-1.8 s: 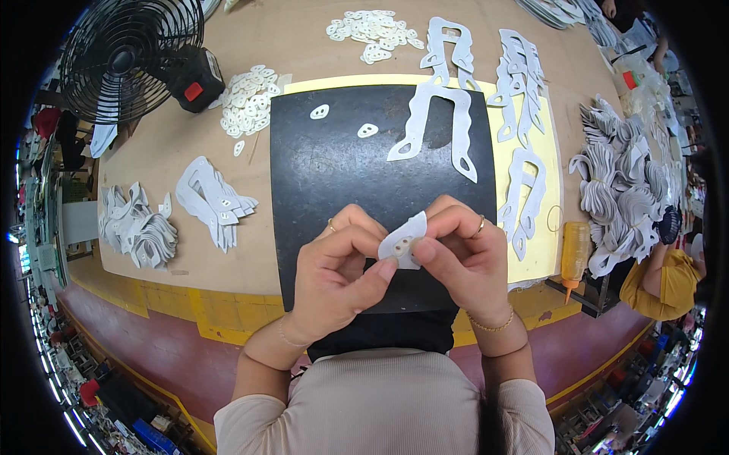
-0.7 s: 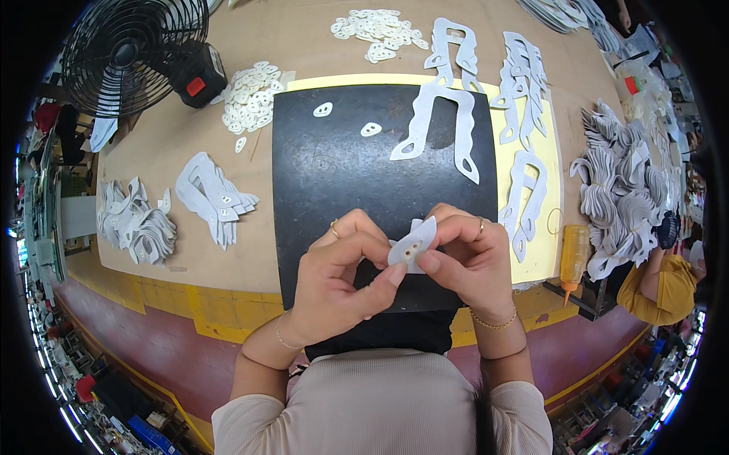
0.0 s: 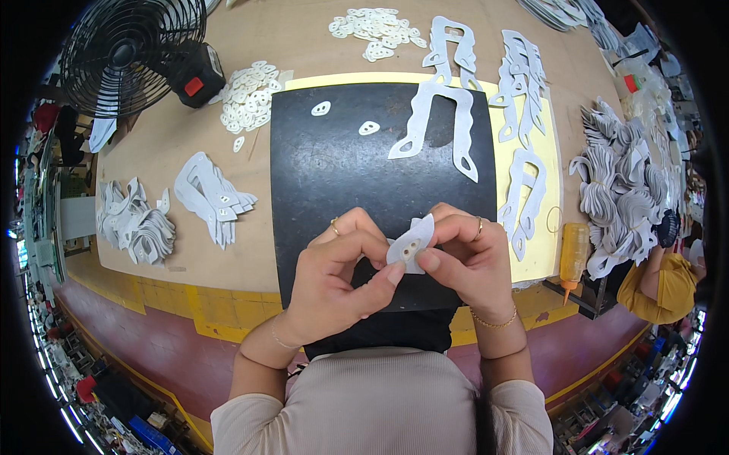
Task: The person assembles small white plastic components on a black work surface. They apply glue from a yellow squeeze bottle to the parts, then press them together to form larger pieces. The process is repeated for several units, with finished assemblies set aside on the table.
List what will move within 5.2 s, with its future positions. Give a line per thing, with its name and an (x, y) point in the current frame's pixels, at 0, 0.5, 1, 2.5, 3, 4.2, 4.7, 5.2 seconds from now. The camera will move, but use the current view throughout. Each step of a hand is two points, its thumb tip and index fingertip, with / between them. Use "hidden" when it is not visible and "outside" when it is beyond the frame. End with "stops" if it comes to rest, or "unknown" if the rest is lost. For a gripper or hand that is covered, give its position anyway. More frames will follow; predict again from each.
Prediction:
white U-shaped cutout with eyelet inserts: (410, 245) (409, 253) (412, 250) (403, 278) (387, 281) (408, 229) (376, 249) (367, 302)
left hand: (402, 275)/(391, 268) (401, 281)/(386, 277) (410, 275)/(402, 267) (412, 287)/(401, 284) (401, 294)/(391, 289) (395, 229)/(409, 231) (335, 217)/(347, 220) (361, 319)/(339, 247)
right hand: (410, 260)/(418, 252) (414, 266)/(418, 257) (417, 258)/(416, 252) (419, 271)/(418, 262) (425, 281)/(424, 281) (401, 287)/(416, 218) (394, 265)/(391, 248) (388, 320)/(372, 306)

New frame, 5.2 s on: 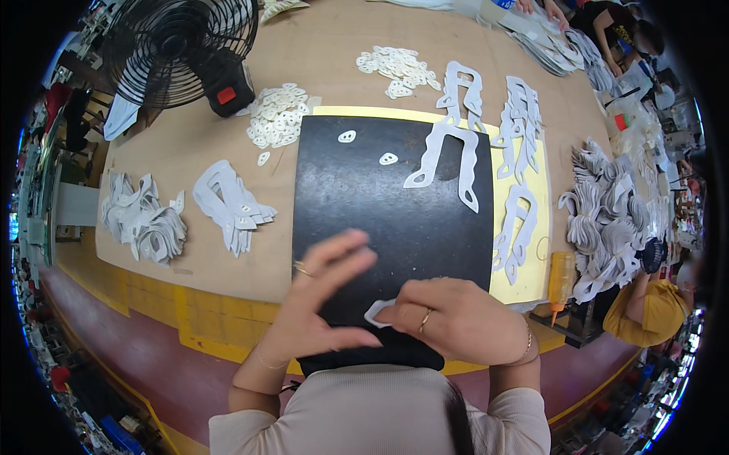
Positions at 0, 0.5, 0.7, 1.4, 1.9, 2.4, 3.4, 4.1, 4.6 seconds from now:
white U-shaped cutout with eyelet inserts: (379, 312) (321, 265) (266, 240) (227, 203) stops
white U-shaped scalloped cutout: (448, 159) (448, 159) (448, 159) (448, 159) (448, 159) (444, 159) (405, 264) stops
left hand: (373, 327)/(359, 260) (306, 260)/(318, 255) (241, 237)/(261, 234) (211, 194)/(193, 175) (366, 222)/(368, 195) (390, 228)/(399, 206) (287, 200)/(287, 183) (372, 178)/(377, 154) (363, 177)/(374, 165)
right hand: (399, 328)/(386, 314) (338, 250)/(334, 245) (271, 220)/(269, 224) (251, 174)/(242, 158) (486, 175)/(482, 167) (458, 139)/(464, 129) (448, 279)/(447, 267) (397, 258)/(402, 235) (394, 259)/(397, 239)

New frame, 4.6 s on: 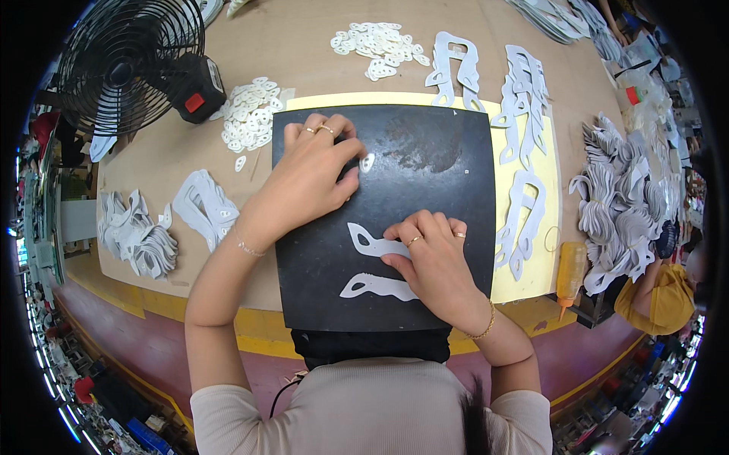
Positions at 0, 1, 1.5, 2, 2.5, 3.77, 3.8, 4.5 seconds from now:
white U-shaped scalloped cutout: (395, 266) (403, 263) (398, 263) (398, 263) (399, 264) (409, 278) stops
small white oval two-hole insert: (367, 163) (367, 170) (355, 195) (337, 208) (324, 238) (372, 287) stops
left hand: (348, 173)/(360, 158) (358, 180)/(368, 163) (340, 203)/(353, 186) (329, 213)/(331, 199) (309, 259)/(312, 237) (357, 321)/(361, 288) (357, 323)/(362, 290) (359, 324)/(356, 308)
right hand: (389, 258)/(390, 238) (379, 297)/(382, 279) (380, 295)/(379, 271) (379, 297)/(379, 274) (381, 291)/(384, 277) (390, 322)/(393, 318) (390, 324)/(394, 320) (384, 319)/(390, 312)

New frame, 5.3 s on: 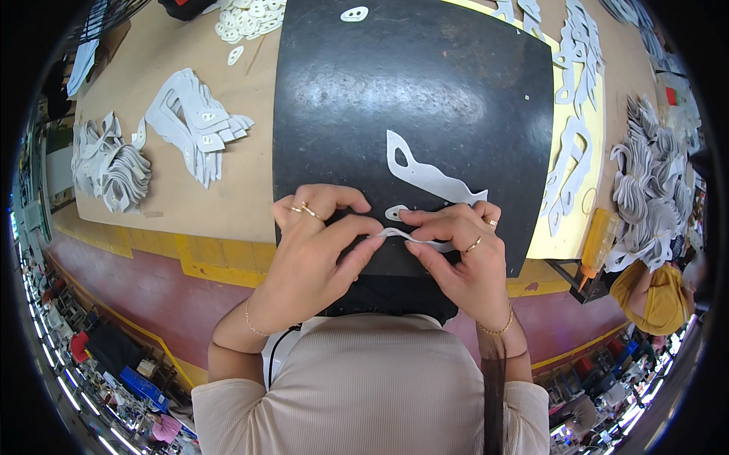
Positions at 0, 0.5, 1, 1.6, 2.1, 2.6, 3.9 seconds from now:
left hand: (373, 246)/(372, 235) (380, 256)/(378, 253) (382, 255)/(382, 247) (384, 256)/(382, 247) (375, 254)/(376, 244) (372, 226)/(371, 215) unknown
right hand: (411, 245)/(420, 238) (411, 244)/(420, 238) (417, 238)/(426, 229) (416, 246)/(417, 244) (414, 244)/(416, 241) (414, 228)/(418, 205) (416, 226)/(423, 219)

